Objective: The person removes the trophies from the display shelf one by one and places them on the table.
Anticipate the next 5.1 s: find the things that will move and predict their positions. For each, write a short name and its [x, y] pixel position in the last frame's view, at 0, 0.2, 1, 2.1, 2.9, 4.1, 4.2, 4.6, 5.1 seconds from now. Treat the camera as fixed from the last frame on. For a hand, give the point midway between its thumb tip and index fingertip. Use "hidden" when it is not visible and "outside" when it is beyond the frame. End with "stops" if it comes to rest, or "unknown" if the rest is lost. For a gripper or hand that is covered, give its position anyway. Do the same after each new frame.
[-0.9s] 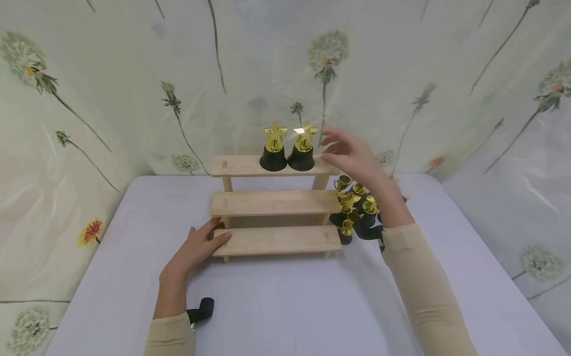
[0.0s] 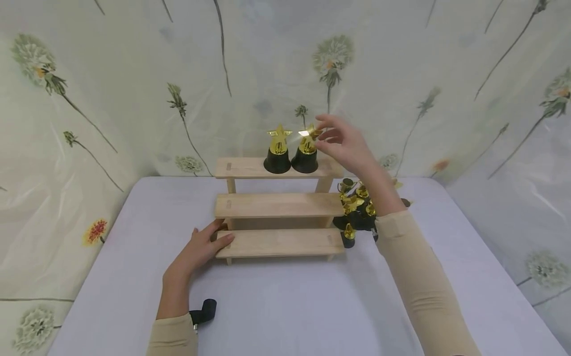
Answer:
gold star trophy with black base: [306, 153] [306, 153] [308, 155] [324, 160] [340, 167] [358, 174] [358, 175] [363, 181] [372, 190]
right hand: [324, 132] [321, 132] [319, 136] [338, 139] [355, 147] [375, 155] [376, 156] [381, 162] [390, 172]

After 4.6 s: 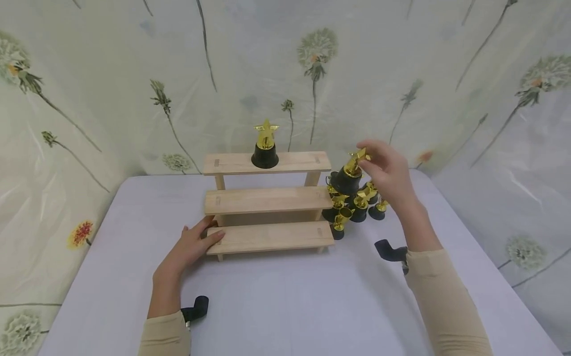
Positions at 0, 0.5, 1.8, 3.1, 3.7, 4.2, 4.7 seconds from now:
gold star trophy with black base: [349, 174] [359, 182] [373, 197] [366, 211] [362, 217] [360, 223] [359, 224]
right hand: [366, 154] [375, 164] [387, 178] [382, 197] [377, 204] [374, 211] [372, 211]

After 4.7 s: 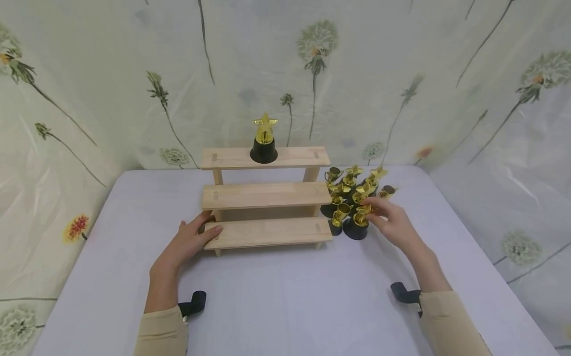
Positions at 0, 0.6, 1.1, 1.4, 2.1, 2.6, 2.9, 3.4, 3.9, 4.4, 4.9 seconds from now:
gold star trophy with black base: [264, 141] [264, 141] [264, 141] [264, 141] [264, 141] [264, 141] [264, 141] [264, 143] [264, 143] [266, 146] [276, 147]
right hand: [371, 208] [366, 195] [348, 179] [339, 172] [318, 156] [304, 144] [295, 136] [282, 126] [274, 125] [276, 127] [287, 127]

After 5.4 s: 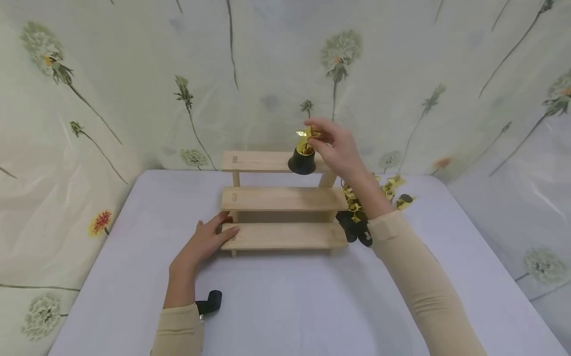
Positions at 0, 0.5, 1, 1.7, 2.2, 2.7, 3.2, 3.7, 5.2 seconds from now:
gold star trophy with black base: [303, 153] [315, 154] [329, 157] [344, 162] [354, 166] [364, 173] [369, 183] [375, 191] [408, 198]
right hand: [316, 134] [329, 136] [345, 139] [360, 147] [372, 149] [381, 156] [385, 168] [392, 176] [426, 181]

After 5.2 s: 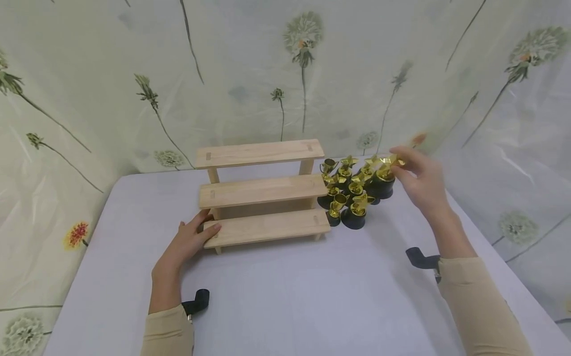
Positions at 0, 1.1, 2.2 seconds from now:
gold star trophy with black base: [382, 179] [390, 186] [381, 204]
right hand: [397, 160] [407, 169] [395, 190]

